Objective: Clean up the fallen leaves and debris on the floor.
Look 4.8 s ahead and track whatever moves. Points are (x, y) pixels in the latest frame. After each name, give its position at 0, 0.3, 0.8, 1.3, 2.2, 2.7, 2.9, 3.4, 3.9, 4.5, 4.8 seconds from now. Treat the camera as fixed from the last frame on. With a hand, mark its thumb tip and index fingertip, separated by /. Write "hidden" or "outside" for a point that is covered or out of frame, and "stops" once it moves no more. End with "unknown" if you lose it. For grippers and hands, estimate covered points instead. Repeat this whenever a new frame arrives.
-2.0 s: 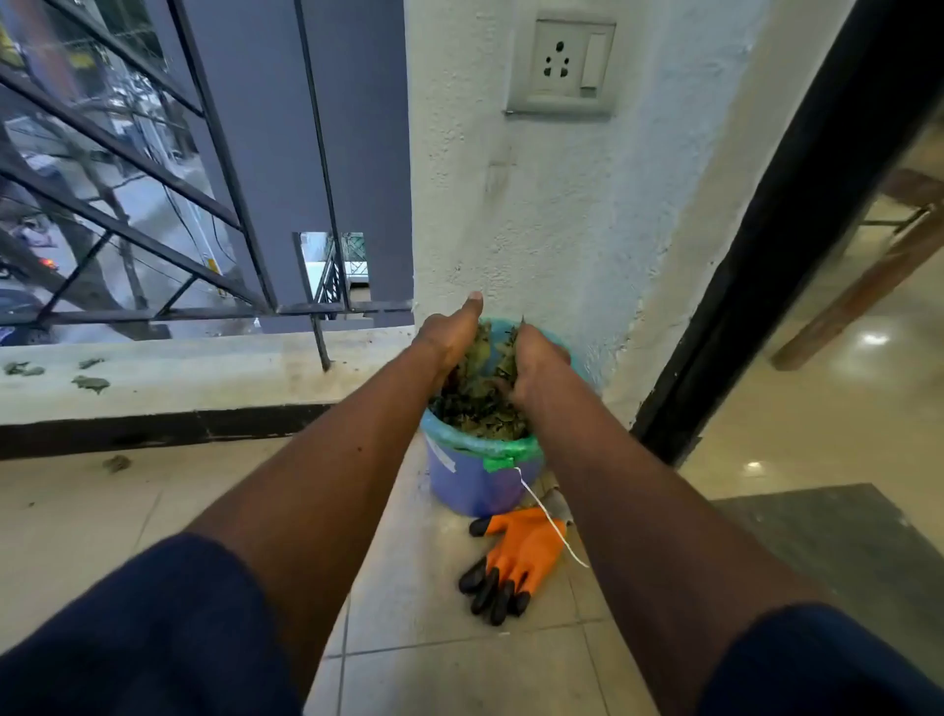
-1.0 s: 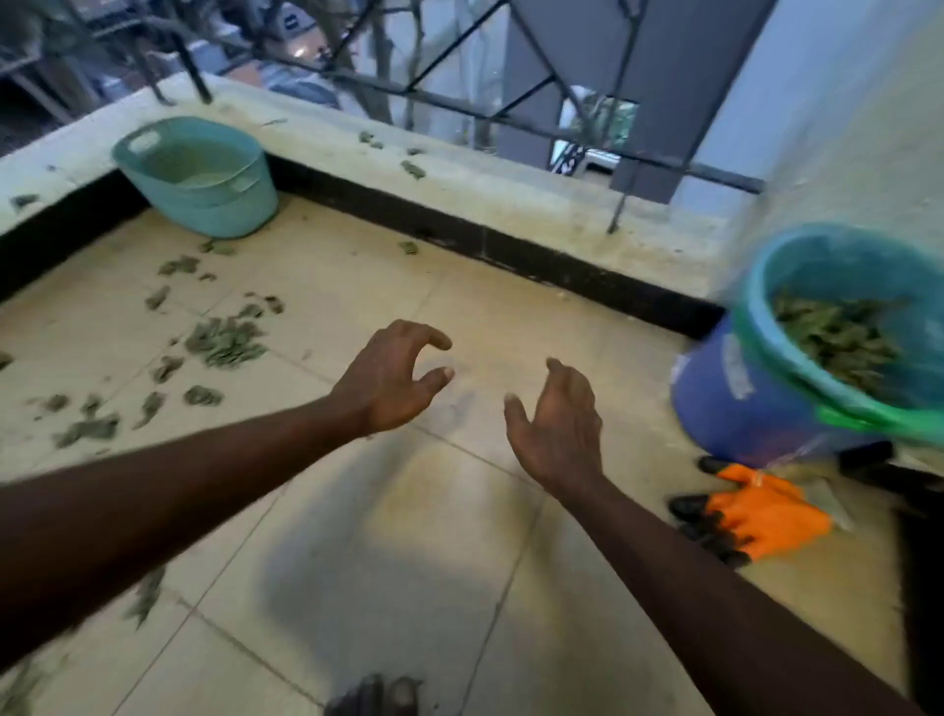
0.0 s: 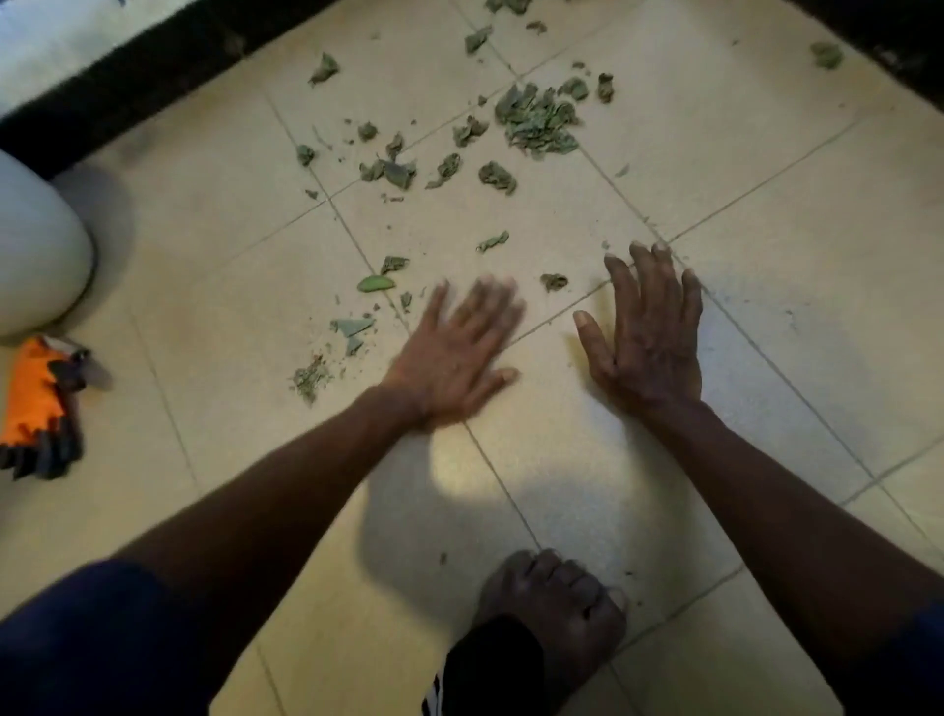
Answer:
handful of dried green leaves: (537, 120) (537, 120) (537, 120) (537, 120) (537, 120) (537, 120) (537, 120) (534, 123) (490, 233) (497, 237) (562, 186)
left hand: (519, 365)/(518, 293) (484, 530)/(484, 451) (324, 367)/(261, 345) (506, 308)/(464, 241) (491, 217)/(443, 171) (464, 267)/(426, 224) (465, 268)/(430, 228) (466, 265)/(425, 220) (468, 263)/(425, 210) stops
right hand: (587, 311)/(623, 259) (582, 315)/(604, 264) (552, 305)/(607, 245) (475, 311)/(496, 247) (630, 268)/(705, 233) (652, 273)/(747, 242) (663, 282)/(766, 273) (508, 164)/(575, 102) (483, 234)/(488, 183) (483, 222)/(505, 219) (533, 148)/(535, 191)

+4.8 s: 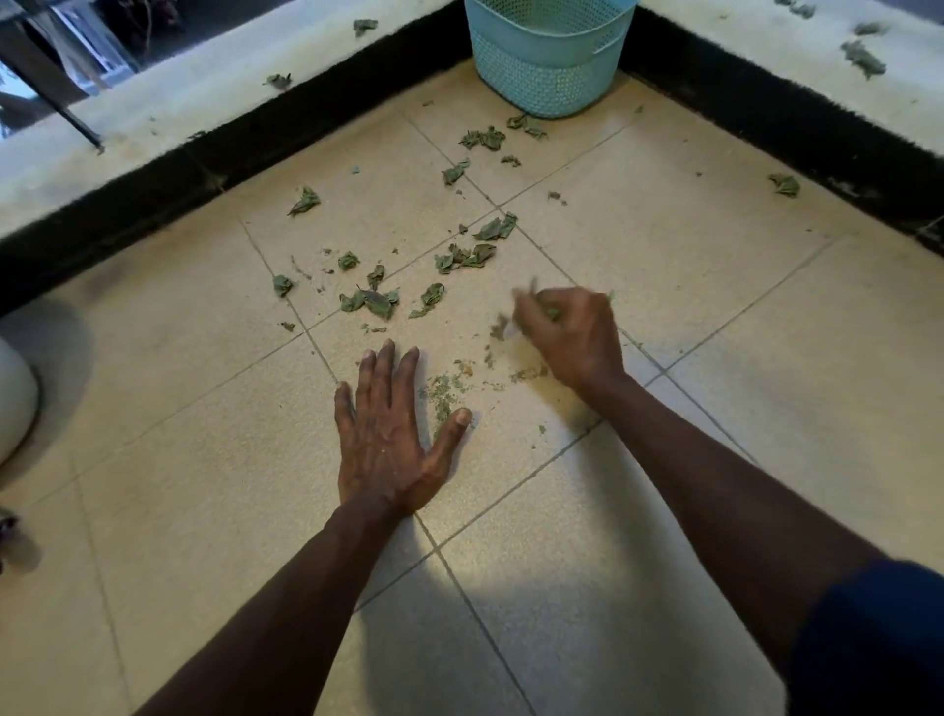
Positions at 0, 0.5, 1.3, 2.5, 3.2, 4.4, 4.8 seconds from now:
handful of dried green leaves: (549, 310) (687, 366) (748, 395) (728, 379) (753, 371) hidden outside
small clump of leaf crumbs: (445, 393) (445, 393) (445, 393) (565, 308) hidden hidden hidden
left hand: (459, 410)/(408, 348) (638, 393)/(586, 316) (732, 420)/(746, 334) (580, 311)/(545, 306) (554, 299)/(552, 335) unknown
right hand: (520, 285)/(523, 322) (715, 321)/(695, 359) (781, 351)/(773, 362) (745, 335)/(756, 367) (777, 334)/(776, 353) unknown

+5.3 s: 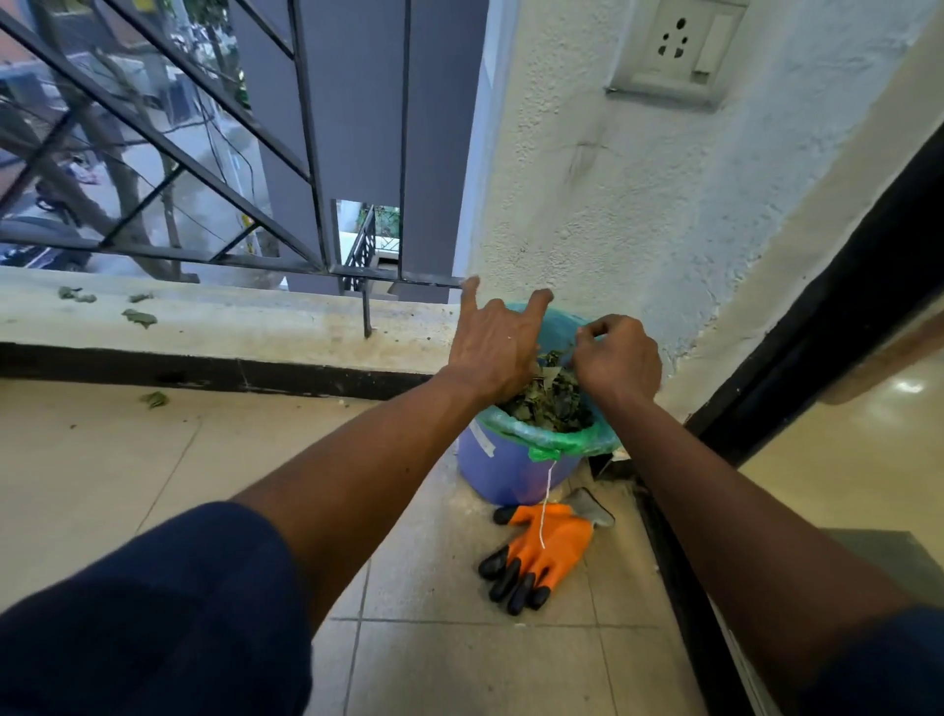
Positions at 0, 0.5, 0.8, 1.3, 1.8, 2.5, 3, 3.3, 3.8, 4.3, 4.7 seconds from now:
left hand: (527, 352)/(542, 292) (260, 319)/(240, 276) outside outside (13, 516)/outside outside outside (47, 579)/(32, 521) outside outside outside
right hand: (584, 332)/(585, 330) (290, 303)/(305, 283) (29, 392)/(46, 374) outside (229, 443)/(290, 415) (56, 462)/(97, 415) outside/(5, 453) (20, 445)/(32, 426) outside outside outside

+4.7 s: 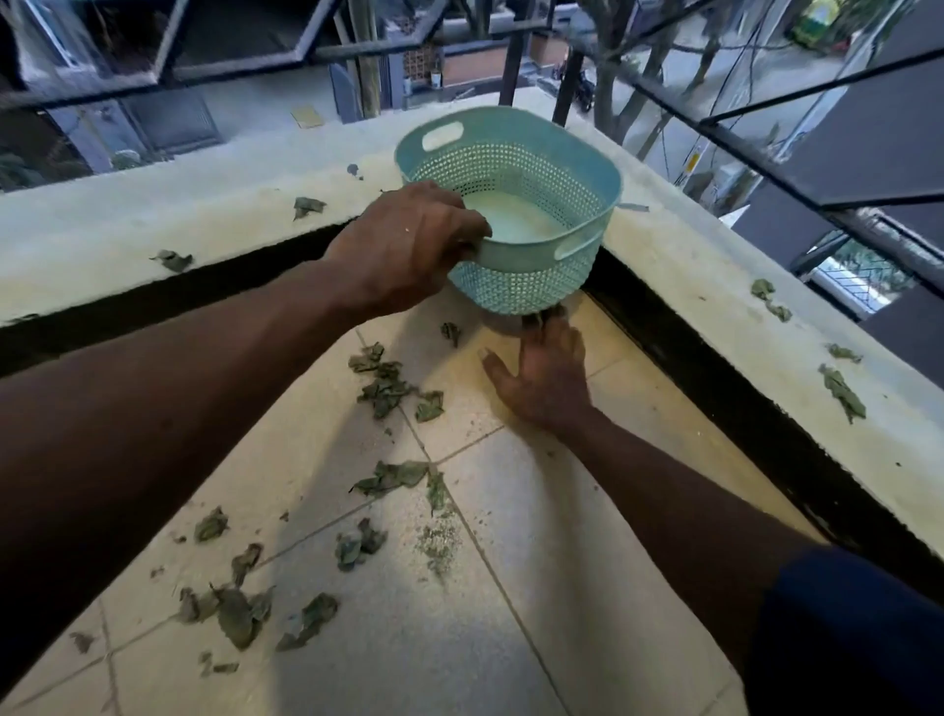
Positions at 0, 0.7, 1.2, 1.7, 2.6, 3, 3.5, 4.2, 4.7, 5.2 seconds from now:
teal perforated plastic basket: (512, 207) (535, 273) (531, 284) stops
bunch of crumpled green leaves: (386, 478) (386, 478) (329, 483) (299, 504) (305, 513) (309, 510) (313, 548) (305, 546) (278, 571) (294, 566)
left hand: (466, 247)/(482, 231) (506, 313)/(509, 318) (249, 485)/(236, 457) (227, 498)/(152, 471) (302, 435)/(300, 363) (392, 353)/(386, 299) (271, 478)/(253, 406) (258, 575)/(178, 549) (188, 541)/(160, 486) (267, 600)/(223, 521)
right hand: (486, 356)/(523, 316) (477, 434)/(492, 391) (366, 485)/(404, 412) (321, 479)/(338, 416) (323, 474)/(342, 418) (360, 433)/(373, 393) (333, 463)/(361, 396) (339, 532)/(383, 450) (260, 654)/(249, 492) (267, 563)/(312, 555)

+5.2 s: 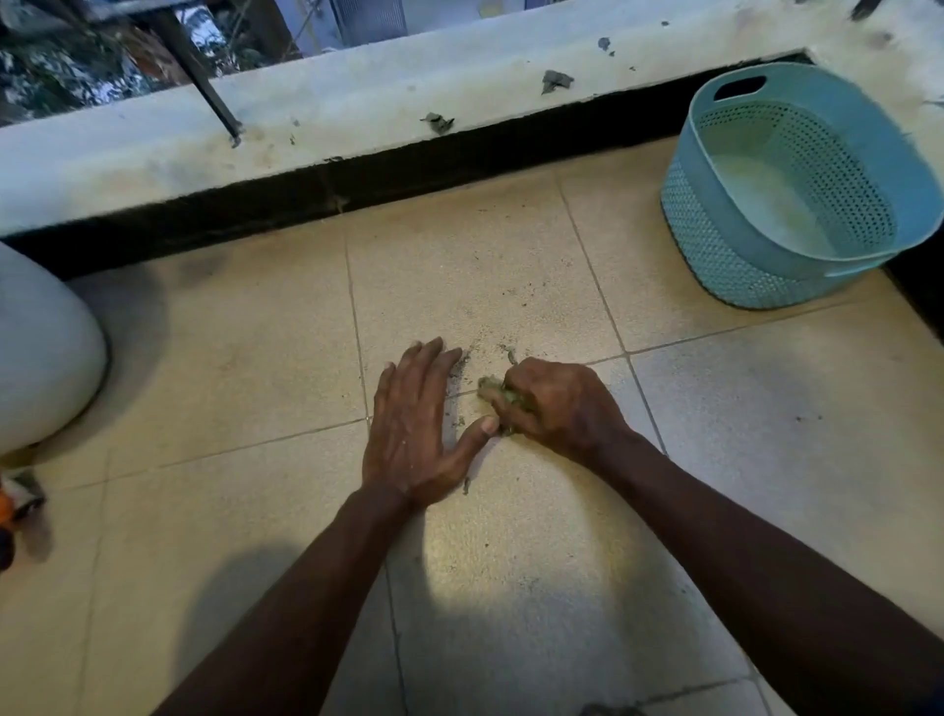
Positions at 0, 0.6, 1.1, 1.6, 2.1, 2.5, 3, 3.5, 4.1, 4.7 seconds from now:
bunch of crumpled green leaves: (501, 399) (686, 390) (720, 404) (760, 424) (772, 433) (727, 408) (784, 445) outside hidden hidden
small clump of leaf crumbs: hidden (584, 413) (576, 409) (610, 380) (599, 366) (600, 339) hidden hidden hidden hidden
left hand: (490, 412)/(452, 349) (606, 396)/(569, 322) (611, 455)/(514, 373) (669, 495)/(591, 381) (629, 376)/(618, 309) (626, 337)/(591, 330) (608, 298)/(573, 334) outside unknown
right hand: (489, 387)/(516, 395) (691, 339)/(692, 368) (724, 355)/(729, 389) (764, 370)/(776, 411) (774, 376)/(786, 417) (732, 347)/(737, 384) (793, 385)/(810, 429) outside unknown

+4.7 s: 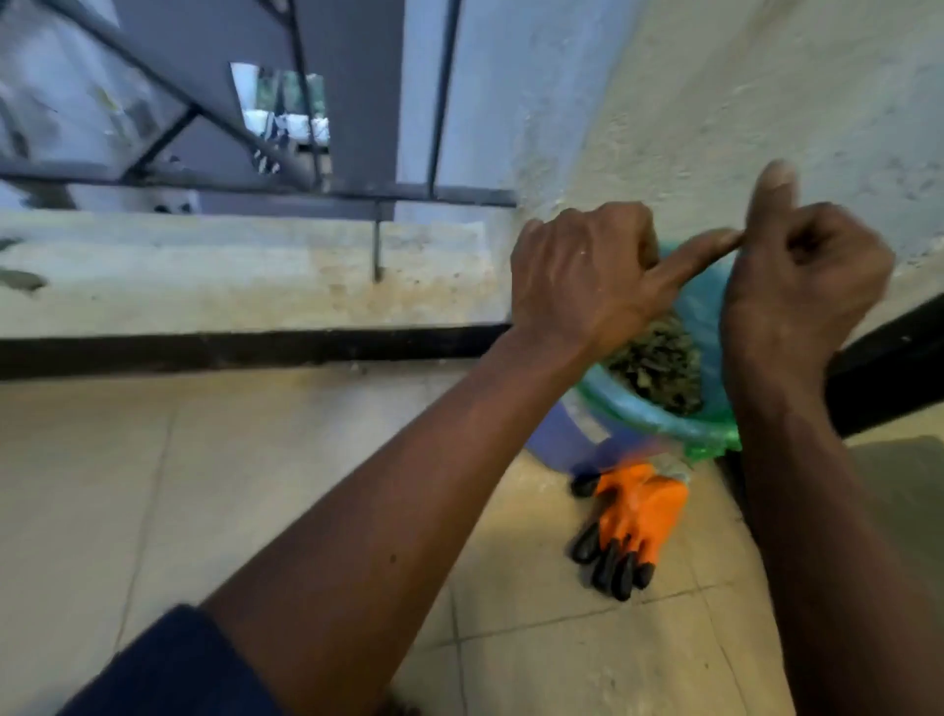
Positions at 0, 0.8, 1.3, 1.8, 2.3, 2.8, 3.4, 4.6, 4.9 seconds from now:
pinch of fine leaf debris: outside outside outside outside outside outside outside hidden (783, 203)
left hand: (725, 225)/(638, 272) outside outside outside outside outside outside unknown
right hand: (804, 165)/(748, 249) outside outside outside outside outside outside unknown

